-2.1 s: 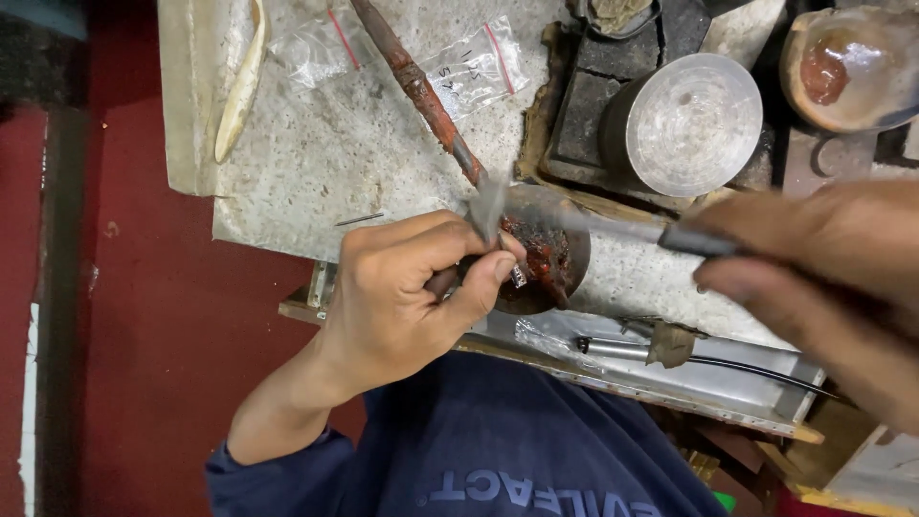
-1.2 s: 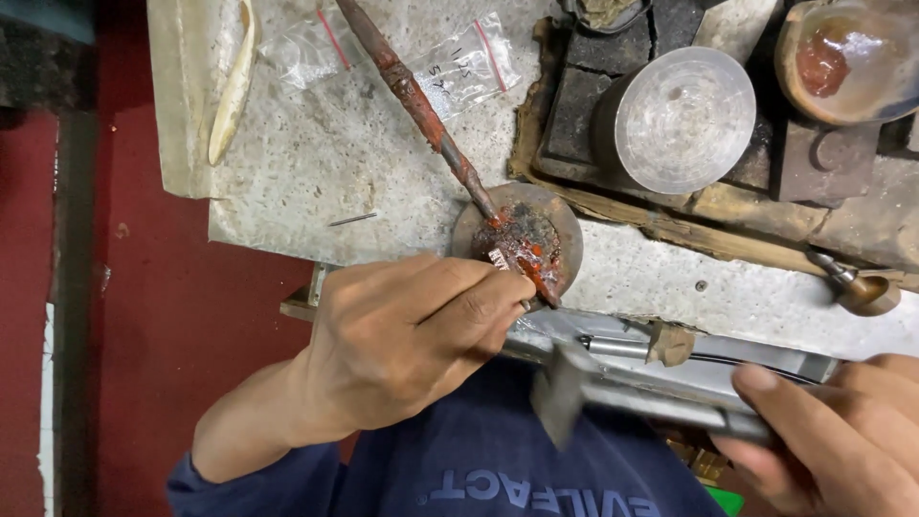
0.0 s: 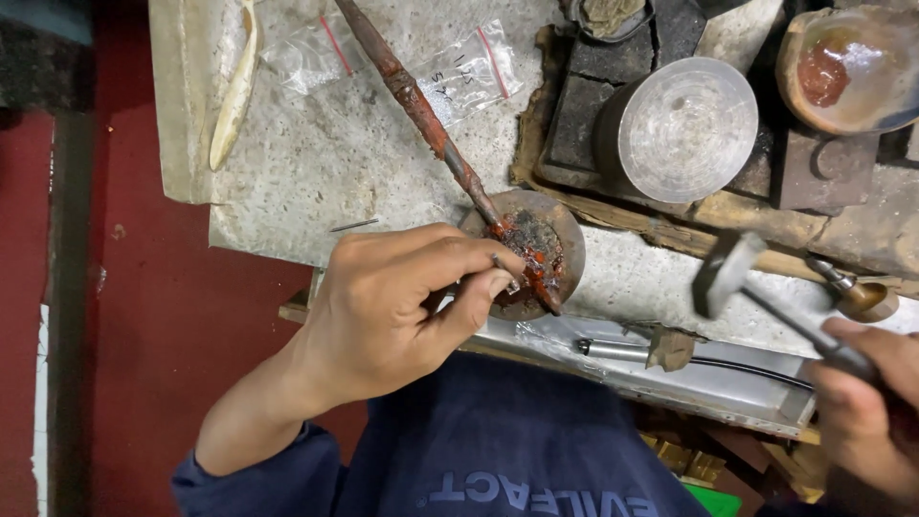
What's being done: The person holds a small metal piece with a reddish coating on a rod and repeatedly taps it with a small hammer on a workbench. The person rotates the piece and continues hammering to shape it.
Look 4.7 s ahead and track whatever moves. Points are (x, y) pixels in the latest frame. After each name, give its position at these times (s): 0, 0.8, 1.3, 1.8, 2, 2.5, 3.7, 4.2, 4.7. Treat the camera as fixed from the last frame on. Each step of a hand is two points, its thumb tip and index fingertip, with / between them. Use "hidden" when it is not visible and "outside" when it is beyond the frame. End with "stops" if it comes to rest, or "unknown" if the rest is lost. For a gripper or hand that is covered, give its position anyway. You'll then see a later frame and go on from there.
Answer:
small steel hammer with black grip: (797, 325) (753, 293) (634, 299) (655, 374) (651, 368) (637, 354) (708, 280) (886, 338) (883, 319)
small thin metal punch: (501, 269) (504, 261) hidden hidden hidden hidden (434, 241) (476, 268) (480, 265)
left hand: (502, 271)/(516, 262) (498, 267)/(516, 265) (500, 283)/(513, 275) (497, 279)/(515, 293) (485, 272)/(510, 299) (522, 283)/(514, 297) (441, 241)/(459, 240) (471, 263)/(491, 252) (476, 262)/(492, 251)
right hand: (829, 370)/(830, 354) (794, 353)/(797, 303) (731, 373)/(728, 278) (705, 411)/(738, 336) (703, 414)/(734, 338) (697, 404)/(734, 342) (622, 318)/(645, 295) (778, 294)/(839, 295) (814, 308)/(807, 344)

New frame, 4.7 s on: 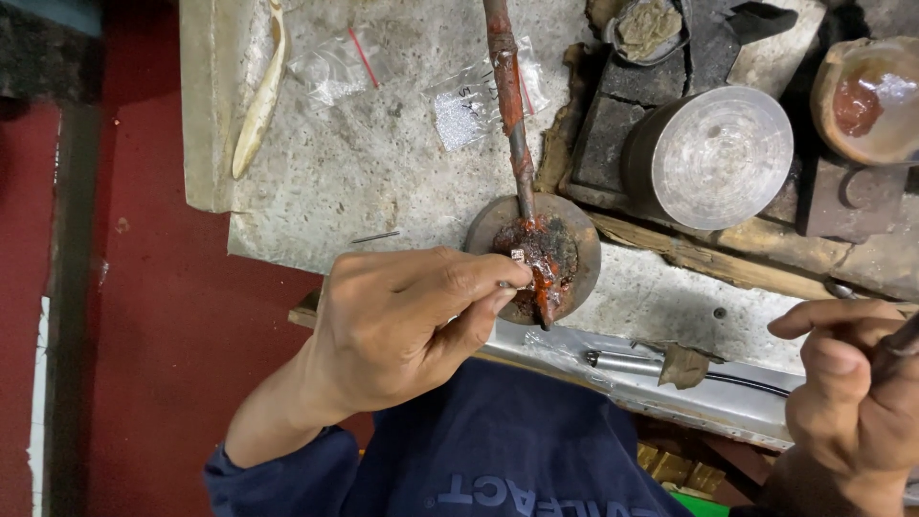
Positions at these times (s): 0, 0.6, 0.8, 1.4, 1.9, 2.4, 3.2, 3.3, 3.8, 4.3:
small steel hammer with black grip: (899, 345) (897, 337) (895, 337) (895, 345) (893, 344) (889, 342) (679, 414) (643, 360) (662, 391) (695, 386)
left hand: (500, 281)/(517, 271) (502, 280)/(522, 270) (501, 281)/(521, 271) (502, 273)/(519, 272) (500, 270)/(521, 272) (498, 266)/(518, 275) (506, 279)/(533, 289) (540, 290)/(532, 287) (528, 282)/(536, 279) (509, 283)/(518, 283)
right hand: (829, 331)/(819, 366) (828, 329)/(804, 370) (825, 330)/(804, 370) (833, 343)/(804, 344) (838, 342)/(805, 358) (831, 339)/(801, 352) (721, 438)/(738, 358) (704, 415)/(714, 341) (703, 415)/(714, 343) (743, 431)/(768, 345)

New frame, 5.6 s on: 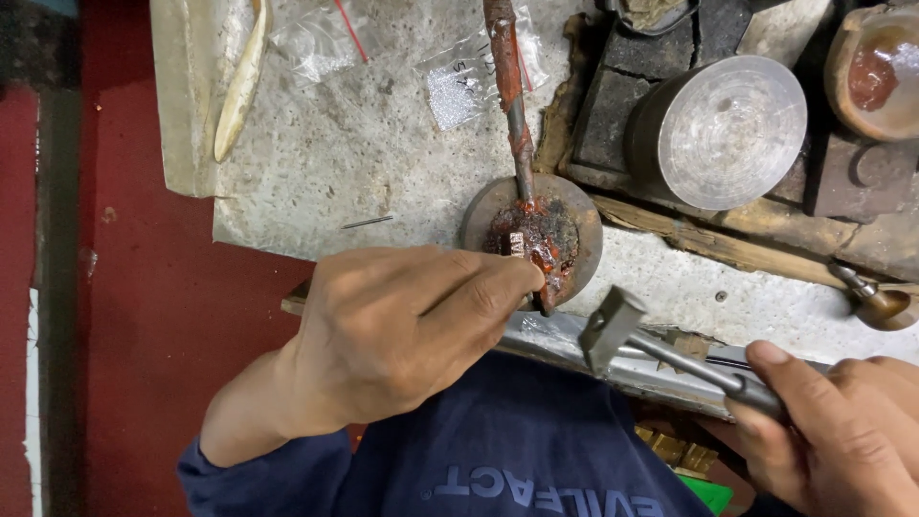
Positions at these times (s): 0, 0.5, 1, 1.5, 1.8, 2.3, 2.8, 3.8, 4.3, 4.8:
small steel hammer with black grip: (696, 369) (654, 385) (730, 338) (712, 324) (698, 237) (674, 214) (674, 302) (665, 355) (666, 376) (775, 365)
small thin metal punch: (527, 296) (525, 282) (523, 268) (527, 259) (527, 233) (528, 232) hidden hidden hidden (515, 285)
left hand: (527, 274)/(526, 276) (538, 279)/(526, 290) (509, 260)/(519, 257) (509, 255)/(520, 257) (523, 242)/(528, 247) (524, 243)/(521, 261) (513, 271)/(509, 280) (516, 264)/(525, 285) (537, 279)/(519, 288) (502, 270)/(525, 270)
right hand: (745, 411)/(769, 335) (707, 421)/(719, 346) (775, 390)/(796, 318) (764, 378)/(774, 309) (768, 310)/(742, 253) (739, 260)/(716, 212) (737, 362)/(733, 274) (727, 419)/(755, 345) (717, 415)/(743, 341) (840, 418)/(827, 353)

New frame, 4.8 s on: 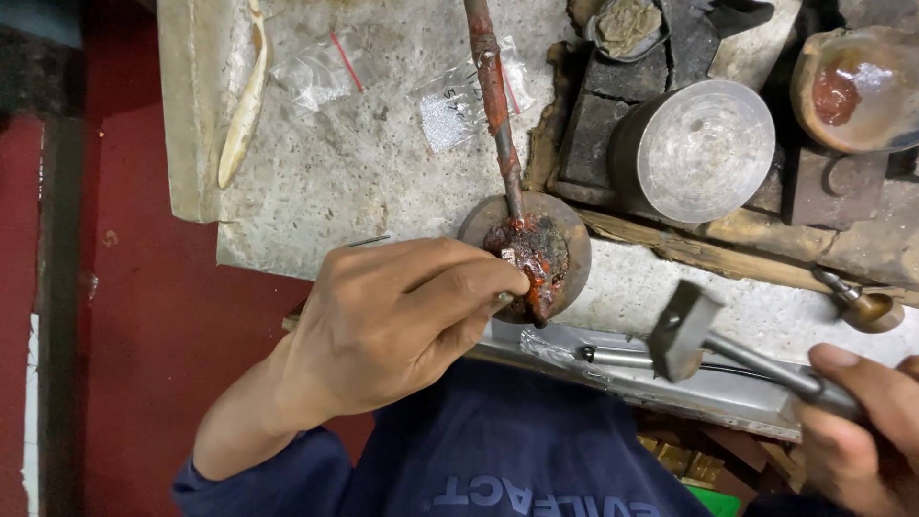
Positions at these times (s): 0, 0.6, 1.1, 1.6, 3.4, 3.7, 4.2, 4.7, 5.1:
small steel hammer with black grip: (764, 368) (763, 350) (730, 347) (670, 401) (883, 301) (878, 300) (881, 295) (820, 327) (673, 403)
small thin metal punch: (505, 296) (509, 296) (514, 299) (536, 314) (493, 309) (494, 309) (504, 305) (521, 311) (541, 324)
left hand: (493, 282)/(513, 281) (482, 266)/(517, 280) (475, 266)/(516, 284) (509, 283)/(523, 295) (484, 303)/(507, 290) (481, 293)/(507, 288) (485, 283)/(513, 289) (499, 278)/(524, 288) (538, 294)/(526, 296)
right hand: (827, 417)/(813, 353) (820, 398)/(821, 342) (775, 404)/(794, 341) (717, 428)/(736, 358) (912, 349)/(875, 363) (902, 346)/(894, 412) (886, 361)/(866, 375) (854, 389)/(831, 365) (719, 444)/(733, 364)

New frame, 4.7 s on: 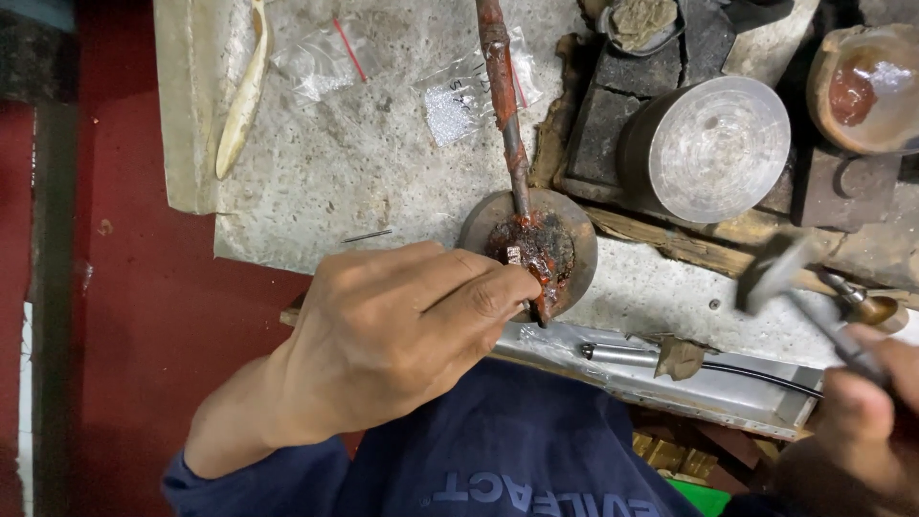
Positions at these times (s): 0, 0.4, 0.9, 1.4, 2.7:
small steel hammer with black grip: (821, 325) (674, 400) (759, 355) (770, 350) (642, 364)
small thin metal punch: (523, 304) (543, 318) (516, 302) (524, 304) hidden
left hand: (501, 271)/(526, 282) (540, 288)/(528, 290) (490, 266)/(522, 282) (479, 264)/(522, 283) (538, 287)/(522, 284)
right hand: (854, 387)/(831, 363) (720, 441)/(736, 360) (797, 406)/(822, 342) (814, 395)/(829, 344) (696, 400)/(715, 342)

